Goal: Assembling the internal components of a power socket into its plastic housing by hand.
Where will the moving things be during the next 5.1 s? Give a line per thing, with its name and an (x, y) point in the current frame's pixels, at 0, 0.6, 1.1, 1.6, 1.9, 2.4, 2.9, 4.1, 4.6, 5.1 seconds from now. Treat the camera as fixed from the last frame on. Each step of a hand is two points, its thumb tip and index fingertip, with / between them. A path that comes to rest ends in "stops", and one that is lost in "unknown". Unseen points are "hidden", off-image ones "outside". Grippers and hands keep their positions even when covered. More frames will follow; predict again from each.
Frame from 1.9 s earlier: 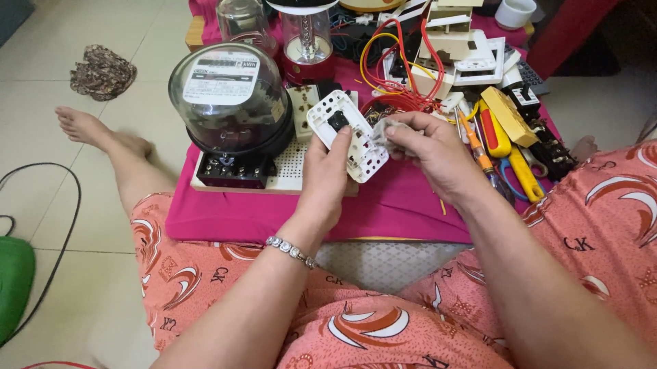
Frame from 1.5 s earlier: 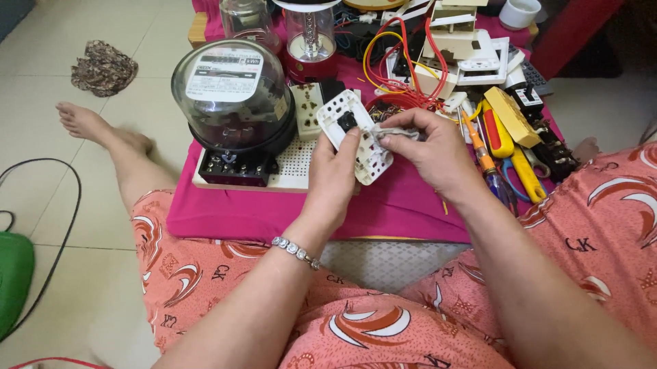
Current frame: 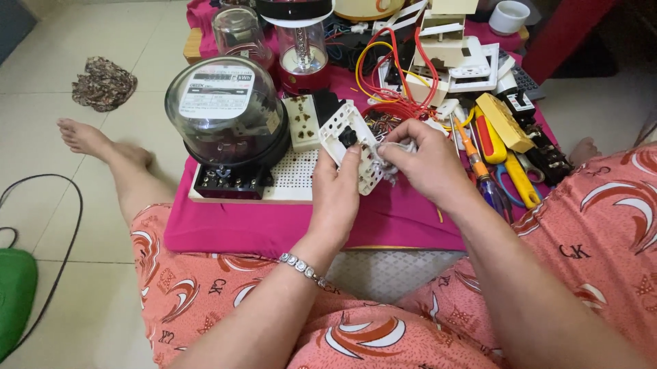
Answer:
white socket plate: (352, 147) (350, 145) (356, 149) (357, 150) (363, 153) (364, 153) (360, 156) (354, 142) (330, 138) (367, 159)
small grey cloth: (392, 157) (393, 160) (389, 153) (395, 151) (394, 142) (392, 145) (392, 147) (392, 146) (408, 131) (399, 138)
left hand: (356, 150)/(356, 143) (353, 147)/(355, 142) (359, 150)/(358, 145) (360, 150)/(359, 146) (366, 148)/(365, 146) (368, 150)/(368, 147) (367, 153)/(366, 149) (354, 141)/(354, 135) (298, 123)/(307, 125) (352, 135)/(356, 137)
right hand: (383, 154)/(384, 146) (385, 163)/(388, 155) (379, 151)/(383, 144) (387, 151)/(388, 143) (387, 142)/(391, 132) (383, 144)/(388, 135) (384, 146)/(385, 135) (381, 145)/(383, 139) (415, 112)/(422, 109) (384, 136)/(386, 122)

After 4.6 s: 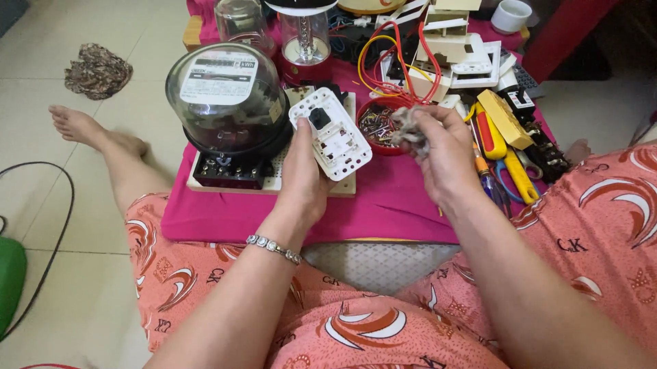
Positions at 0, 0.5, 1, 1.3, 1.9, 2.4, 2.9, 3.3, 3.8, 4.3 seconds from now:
white socket plate: (331, 133) (368, 155) (365, 149) (365, 152) (354, 152) (368, 166) (353, 160) (344, 164) (357, 171) (359, 173)
small grey cloth: (409, 128) (400, 134) (399, 135) (393, 142) (383, 142) (394, 129) (374, 133) (347, 154) (362, 147) (358, 149)
left hand: (300, 116)/(307, 119) (354, 129)/(357, 132) (349, 127)/(353, 130) (355, 126)/(354, 132) (329, 128)/(320, 125) (367, 149)/(390, 166) (313, 123)/(370, 141) (319, 127)/(355, 133) (332, 133)/(367, 138) (331, 131)/(371, 139)
right hand: (416, 109)/(423, 107) (384, 131)/(387, 118) (395, 131)/(396, 118) (380, 145)/(382, 133) (381, 134)/(381, 124) (386, 126)/(389, 114) (360, 141)/(363, 122) (348, 160)/(340, 141) (360, 149)/(359, 131) (354, 146)/(349, 129)

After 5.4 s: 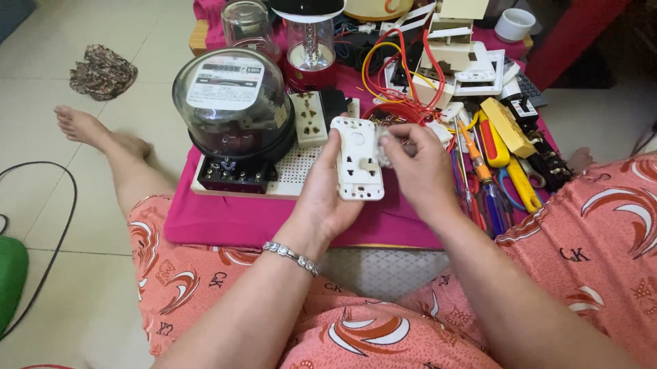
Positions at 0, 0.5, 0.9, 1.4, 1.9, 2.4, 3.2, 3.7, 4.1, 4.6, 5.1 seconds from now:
white socket plate: (357, 158) (342, 139) (358, 74) (336, 89) (317, 106) stops
small grey cloth: (386, 147) (389, 188) (388, 128) (372, 124) (445, 118) (453, 111) (468, 98) (489, 90) (489, 109) (438, 158) hidden
cream plastic housing box: (432, 91) (432, 91) (432, 91) (432, 91) (432, 91) (429, 85) (436, 58) (446, 51) (441, 60) (365, 114) (360, 115)
left hand: (331, 125)/(361, 127) (309, 112)/(338, 113) (341, 114)/(366, 126) (384, 152)/(391, 146) (370, 140)/(369, 125) (371, 145)/(379, 131) (371, 143)/(379, 130) (370, 145)/(378, 130) (369, 142)/(378, 131) (359, 129)/(362, 128) (365, 138)/(365, 128)
right hand: (386, 143)/(387, 132) (369, 157)/(364, 164) (379, 89)/(379, 103) (358, 105)/(365, 116) (450, 103)/(448, 97) (445, 105)/(454, 87) (459, 69)/(462, 72) (494, 43)/(483, 53) (503, 58)/(485, 77) (407, 138)/(402, 113) (411, 144)/(417, 127)

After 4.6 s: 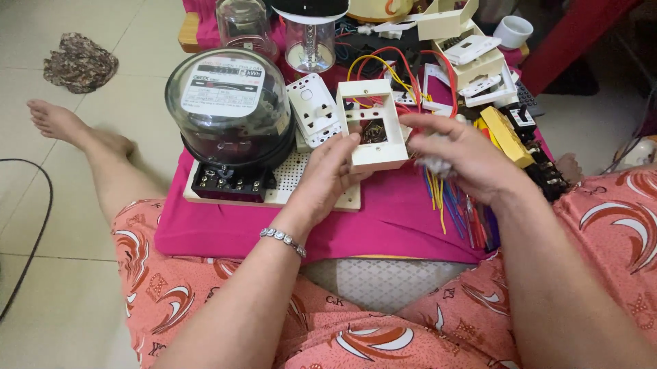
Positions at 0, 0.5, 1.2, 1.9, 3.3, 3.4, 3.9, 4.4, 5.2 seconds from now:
small grey cloth: (435, 164) hidden hidden hidden (398, 159) (389, 162) (375, 179) (370, 180) (393, 167)
small white plastic piece: (406, 133) (409, 133) (427, 126) (448, 117) stops
left hand: (356, 133)/(358, 131) (363, 143)/(361, 131) (351, 135)/(359, 127) (354, 139)/(367, 135) (364, 146)/(355, 138) (359, 141)/(354, 139) (346, 141)/(345, 146) (351, 140)/(350, 145) (356, 139)/(354, 140)
right hand: (405, 143)/(399, 117) (405, 147)/(410, 130) (398, 151)/(403, 133) (471, 113)/(482, 107) (387, 162)/(395, 145) (376, 171)/(382, 154) (368, 178)/(368, 166) (363, 181)/(364, 169) (380, 158)/(387, 153)

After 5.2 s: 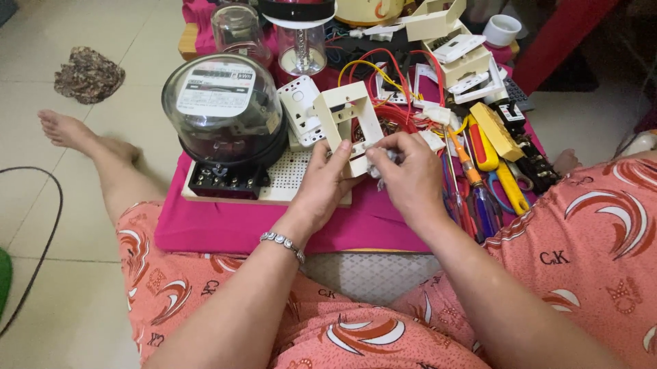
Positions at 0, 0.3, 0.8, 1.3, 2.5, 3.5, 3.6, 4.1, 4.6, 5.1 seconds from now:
small grey cloth: (384, 164) (358, 179) (362, 177) (384, 169) (408, 152) (376, 162) (381, 159) hidden hidden hidden
cream plastic housing box: (349, 127) (351, 123) (351, 127) (352, 132) (378, 133) (374, 127) (375, 126) (384, 132) (380, 130) (376, 131)
left hand: (346, 137)/(346, 139) (341, 141)/(343, 145) (343, 146)/(343, 150) (344, 139)/(344, 139) (365, 132)/(353, 129) (360, 132)/(344, 129) (363, 132)/(346, 128) (374, 143)/(358, 134) (367, 138)/(349, 131) (359, 142)/(344, 135)
right hand: (371, 155)/(378, 150) (347, 174)/(352, 166) (352, 171)/(359, 165) (372, 164)/(380, 158) (403, 137)/(406, 122) (372, 170)/(367, 160) (373, 171)/(370, 151) (379, 157)/(378, 151) (382, 170)/(375, 168) (374, 178)/(366, 179)

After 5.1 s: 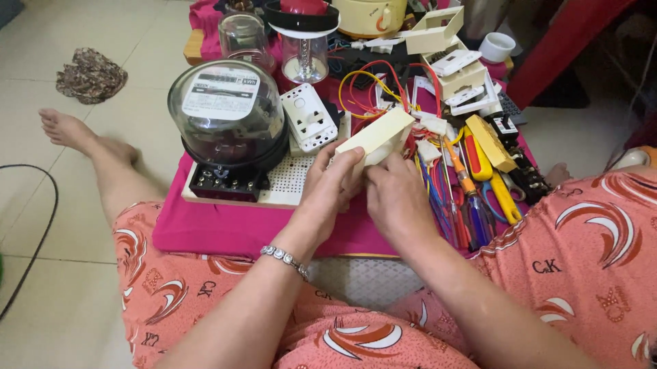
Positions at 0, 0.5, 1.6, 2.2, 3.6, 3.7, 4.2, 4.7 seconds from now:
small grey cloth: hidden hidden hidden hidden (412, 159) (377, 168) (371, 160) (378, 159)
cream plastic housing box: (376, 138) (379, 138) (384, 148) (384, 147) (385, 161) (390, 155) (374, 167) (371, 171)
left hand: (359, 148)/(345, 141) (362, 151)/(345, 139) (370, 162)/(358, 146) (367, 161)/(361, 147) (389, 190)/(368, 157) (380, 186)/(367, 157) (378, 191)/(368, 161) (382, 190)/(370, 165)
right hand: (372, 184)/(365, 184) (376, 183)/(368, 180) (376, 173)/(380, 170) (376, 172)/(380, 169) (401, 161)/(400, 149) (369, 171)/(366, 157) (369, 163)/(364, 154) (371, 158)/(365, 153)

